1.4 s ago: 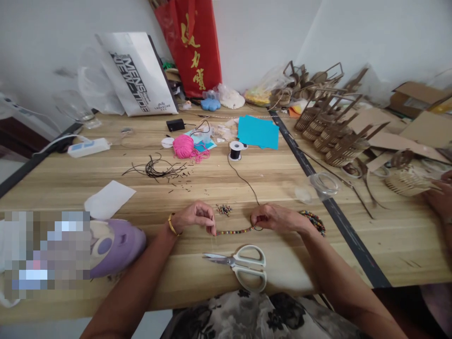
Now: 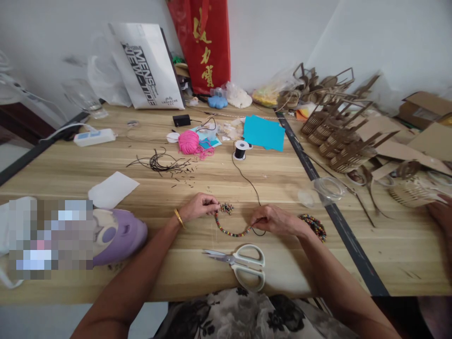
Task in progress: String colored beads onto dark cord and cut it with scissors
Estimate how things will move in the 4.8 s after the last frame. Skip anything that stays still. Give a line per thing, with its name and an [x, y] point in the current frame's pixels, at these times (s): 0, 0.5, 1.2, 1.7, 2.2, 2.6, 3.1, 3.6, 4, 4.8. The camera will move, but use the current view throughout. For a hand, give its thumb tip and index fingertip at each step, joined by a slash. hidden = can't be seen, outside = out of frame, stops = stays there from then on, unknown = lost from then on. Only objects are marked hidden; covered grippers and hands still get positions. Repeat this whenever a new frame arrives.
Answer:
strand of colored beads: [230, 234] [230, 233] [224, 238] [223, 239] [222, 240] [221, 240] [221, 241] [221, 242] [224, 241] [225, 243]
left hand: [222, 208]/[218, 212] [222, 210]/[218, 213] [238, 222]/[233, 225] [238, 224]/[233, 227] [238, 227]/[232, 230] [238, 227]/[231, 229] [239, 228]/[233, 229] [239, 229]/[232, 229] [238, 227]/[234, 228] [240, 227]/[236, 229]
right hand: [255, 226]/[252, 230] [254, 227]/[251, 230] [236, 225]/[236, 227] [236, 225]/[235, 227] [236, 226]/[233, 226] [239, 221]/[235, 217] [236, 225]/[235, 225] [236, 225]/[236, 229] [237, 221]/[237, 224] [238, 221]/[238, 225]

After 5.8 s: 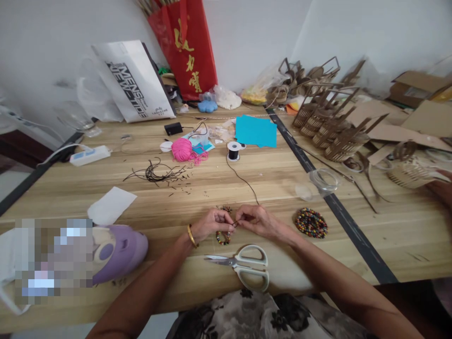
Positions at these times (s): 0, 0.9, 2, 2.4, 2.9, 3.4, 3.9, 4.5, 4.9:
strand of colored beads: [223, 242] [223, 242] [236, 233] [232, 226] stops
left hand: [237, 230]/[233, 228] [238, 230]/[232, 228] [230, 237]/[227, 232] [226, 229]/[226, 228] [225, 222]/[228, 224] [224, 217]/[234, 219] stops
right hand: [238, 222]/[237, 223] [236, 228]/[230, 228] [244, 217]/[243, 221] [243, 213]/[241, 216] stops

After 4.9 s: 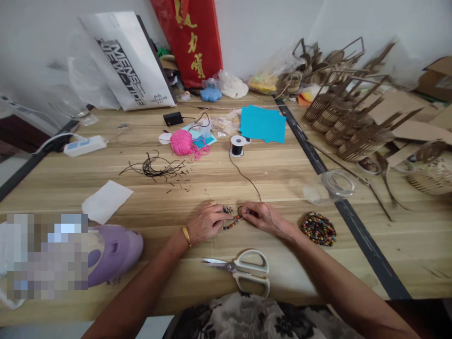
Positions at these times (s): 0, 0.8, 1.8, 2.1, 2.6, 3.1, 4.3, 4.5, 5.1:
left hand: [225, 220]/[234, 219] [219, 216]/[227, 220] [217, 216]/[226, 221] [215, 216]/[224, 221] [215, 216]/[222, 222] [213, 216]/[220, 223] [220, 224]/[221, 225] [221, 226]/[222, 228] [224, 229]/[225, 228]

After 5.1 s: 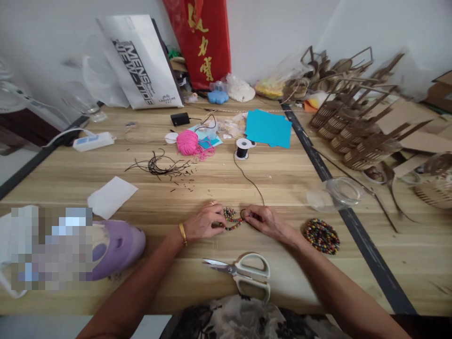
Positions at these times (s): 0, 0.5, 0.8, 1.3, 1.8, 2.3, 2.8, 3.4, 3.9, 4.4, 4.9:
strand of colored beads: [232, 227] [233, 226] [235, 225] [235, 224] [237, 223] [237, 223] [238, 222] [239, 221] [239, 223] [239, 220] [232, 221]
left hand: [226, 230]/[227, 230] [228, 231]/[229, 229] [232, 231]/[230, 230] [235, 230]/[232, 228] [236, 229]/[233, 228] [237, 229]/[237, 228] [238, 228]/[239, 226] [238, 228]/[241, 226] [238, 228]/[243, 224] [238, 222]/[243, 219] [241, 225]/[241, 222]

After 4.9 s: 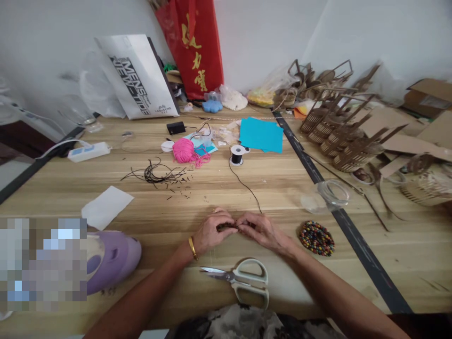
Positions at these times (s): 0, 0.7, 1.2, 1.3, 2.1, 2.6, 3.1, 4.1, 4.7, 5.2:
left hand: [238, 231]/[237, 227] [233, 228]/[234, 230] [222, 217]/[218, 220] [222, 217]/[218, 220] [218, 217]/[217, 220] [218, 215]/[215, 219] [218, 215]/[216, 219] [223, 220]/[224, 222] stops
right hand: [240, 228]/[237, 230] [238, 227]/[238, 227] [249, 220]/[250, 223] [251, 221]/[252, 223] [238, 220]/[236, 222] [236, 218]/[233, 220] [235, 219]/[230, 221] [229, 220]/[228, 220] stops

